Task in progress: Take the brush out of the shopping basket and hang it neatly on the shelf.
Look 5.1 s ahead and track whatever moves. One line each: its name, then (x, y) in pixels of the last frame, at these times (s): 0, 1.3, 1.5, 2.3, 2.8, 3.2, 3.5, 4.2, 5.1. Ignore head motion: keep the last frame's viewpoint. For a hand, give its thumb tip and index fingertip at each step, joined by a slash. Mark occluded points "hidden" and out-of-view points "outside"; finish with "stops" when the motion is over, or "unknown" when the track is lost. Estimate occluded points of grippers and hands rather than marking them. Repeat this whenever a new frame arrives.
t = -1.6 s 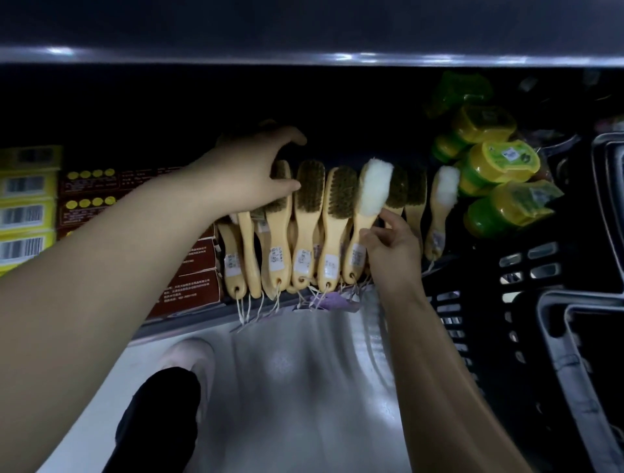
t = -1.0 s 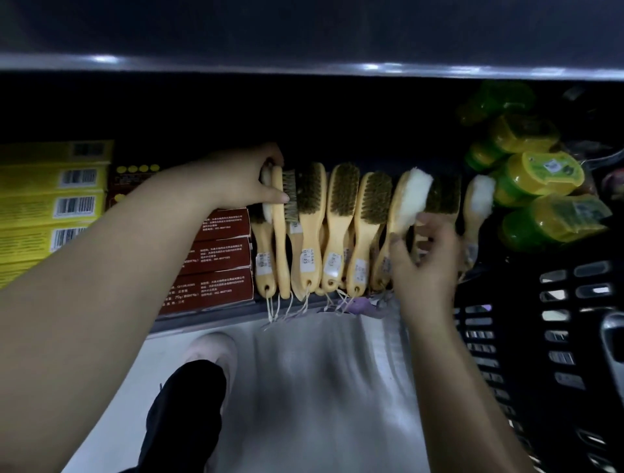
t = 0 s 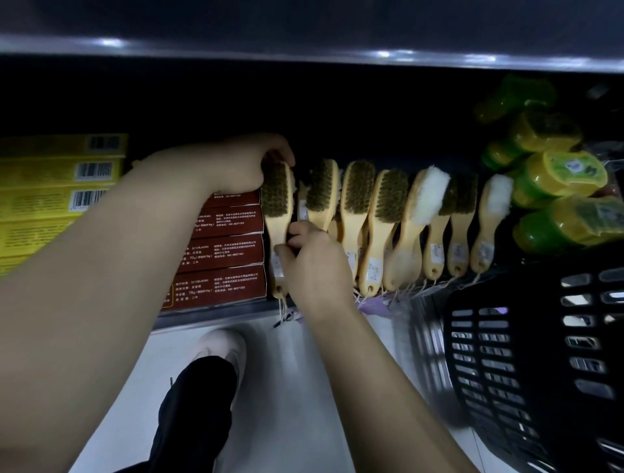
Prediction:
wooden brush with brown bristles: (278, 222) (282, 260) (282, 260) (282, 260) (282, 260) (282, 260) hidden hidden hidden
wooden brush with white bristles: (417, 224) (418, 217) (420, 214) (396, 212) (408, 219) (523, 210) hidden hidden hidden
double-sided wooden brush with purple tag: hidden hidden hidden hidden hidden hidden hidden (551, 316) outside
left hand: (251, 169)/(289, 162) (371, 179)/(377, 121) (379, 197)/(379, 146) (384, 208)/(377, 159) (390, 206)/(394, 151) (505, 230)/(521, 211) outside outside outside
right hand: (281, 241)/(283, 228) (384, 235)/(424, 221) (388, 236)/(427, 220) (377, 240)/(405, 210) (411, 247)/(412, 226) (483, 281)/(505, 233) outside (572, 331)/(572, 309) outside

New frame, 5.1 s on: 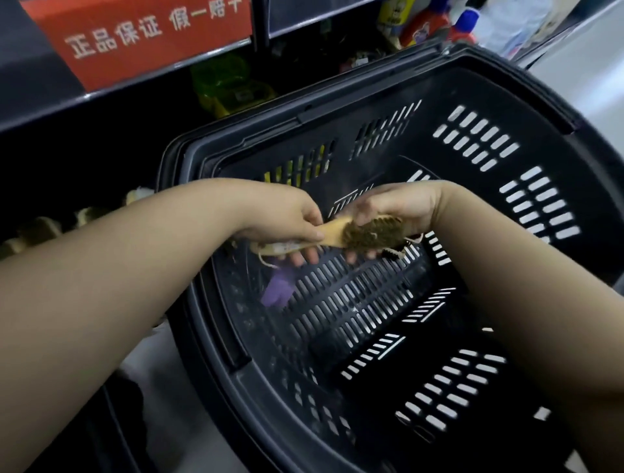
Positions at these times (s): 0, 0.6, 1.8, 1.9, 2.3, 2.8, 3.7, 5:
double-sided wooden brush with purple tag: (336, 234) (332, 199) (321, 180) (325, 179) (361, 148) (292, 226) outside (28, 248)
flat wooden brush with black bristles: (389, 228) (389, 228) (313, 233) (315, 230) (361, 193) (326, 219) (27, 239) (107, 235)
flat wooden brush with black bristles: (351, 258) (351, 258) (381, 229) (382, 234) (396, 255) (398, 389) outside (149, 220)
left hand: (324, 230)/(326, 243) (317, 204)/(313, 222) (307, 238)/(297, 215) (310, 236)/(303, 213) (348, 209)/(351, 187) (315, 283)/(321, 284) outside (89, 258)/(87, 249)
right hand: (347, 222)/(329, 235) (371, 260)/(374, 251) (393, 243)/(400, 230) (398, 242)/(403, 232) (412, 253)/(397, 238) (467, 358)/(449, 281) outside (187, 232)/(188, 212)

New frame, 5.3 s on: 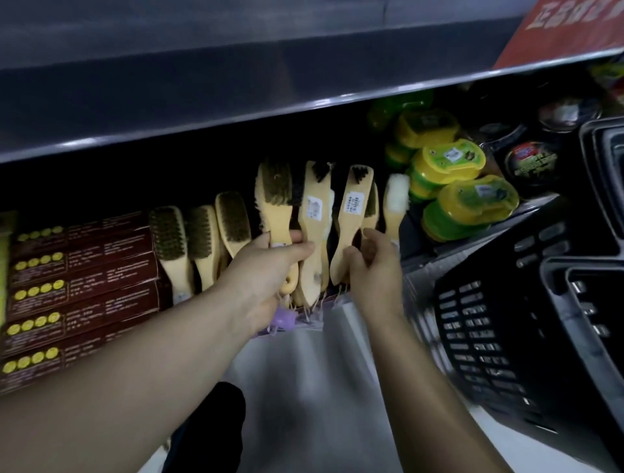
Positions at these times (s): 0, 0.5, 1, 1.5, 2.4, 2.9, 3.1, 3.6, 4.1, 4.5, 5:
wooden brush with white bristles: (328, 226) hidden hidden hidden (314, 242) (306, 224) (309, 228) (309, 230) (311, 249) (314, 237) (315, 230)
double-sided wooden brush with purple tag: (277, 216) (316, 210) (347, 226) (356, 223) (402, 213) stops
flat wooden brush with black bristles: (314, 226) (395, 201) (375, 218) (380, 217) (379, 215) (379, 215) (379, 215) (379, 215) (378, 210) (375, 210) (369, 216)
flat wooden brush with black bristles: (352, 219) (365, 214) (365, 214) (365, 214) (365, 214) (365, 214) (352, 223) (340, 225) stops
left hand: (315, 244)/(310, 232) (324, 227)/(344, 235) (339, 254)/(349, 247) (352, 249)/(343, 232) (333, 210)/(316, 180) (313, 178)/(307, 155) (305, 184)/(297, 166) (304, 184)/(310, 165) (337, 194)/(344, 161) (327, 213)/(338, 179) (307, 223)/(315, 189)
right hand: (354, 243)/(359, 226) (386, 211)/(382, 219) (368, 223)/(374, 212) (383, 236)/(386, 210) (391, 225)/(391, 215) (392, 221)/(411, 205) (345, 231)/(352, 236) (332, 244)/(336, 257) (361, 225)/(382, 221) (362, 236)/(389, 210) (386, 223)/(408, 213)

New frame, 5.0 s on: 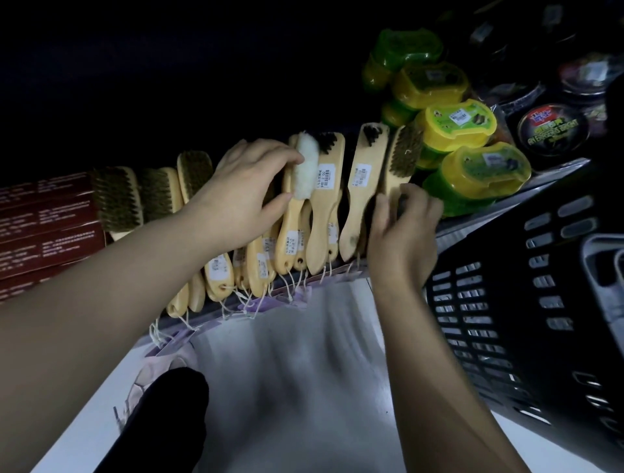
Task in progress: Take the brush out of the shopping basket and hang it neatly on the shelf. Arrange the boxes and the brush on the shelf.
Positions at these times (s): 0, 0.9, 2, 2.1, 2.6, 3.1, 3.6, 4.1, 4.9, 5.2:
double-sided wooden brush with purple tag: (398, 176) (343, 188) hidden hidden hidden hidden hidden hidden hidden hidden
left hand: (287, 192)/(297, 152) (96, 317)/(22, 206) outside outside outside unknown
right hand: (379, 195)/(404, 185) (105, 280)/(101, 232) outside outside outside unknown

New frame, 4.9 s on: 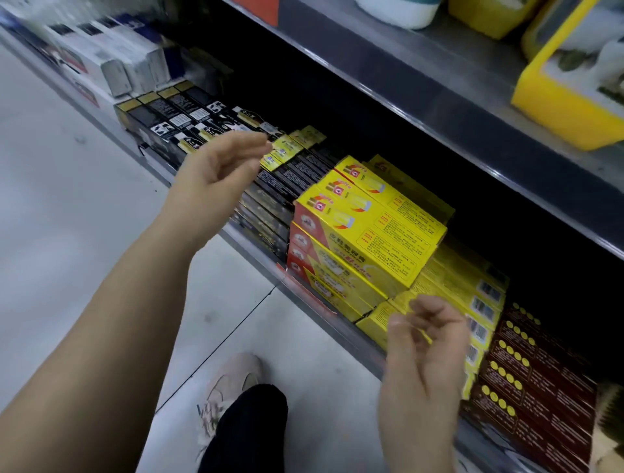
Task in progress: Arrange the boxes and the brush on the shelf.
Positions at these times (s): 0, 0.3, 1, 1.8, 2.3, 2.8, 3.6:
stack of yellow boxes: (369, 229) (369, 229) (369, 229) (347, 228) (369, 232) stops
left hand: (256, 162)/(268, 135) (234, 171)/(224, 148) (242, 192)/(228, 155) (307, 240)/(252, 148) (332, 248)/(320, 146) (327, 252)/(340, 159) (316, 250)/(327, 168)
right hand: (384, 308)/(409, 297) (225, 256)/(222, 213) (265, 196)/(276, 175) (305, 240)/(314, 159) (365, 284)/(431, 249) (369, 277)/(451, 241) (365, 301)/(413, 257)

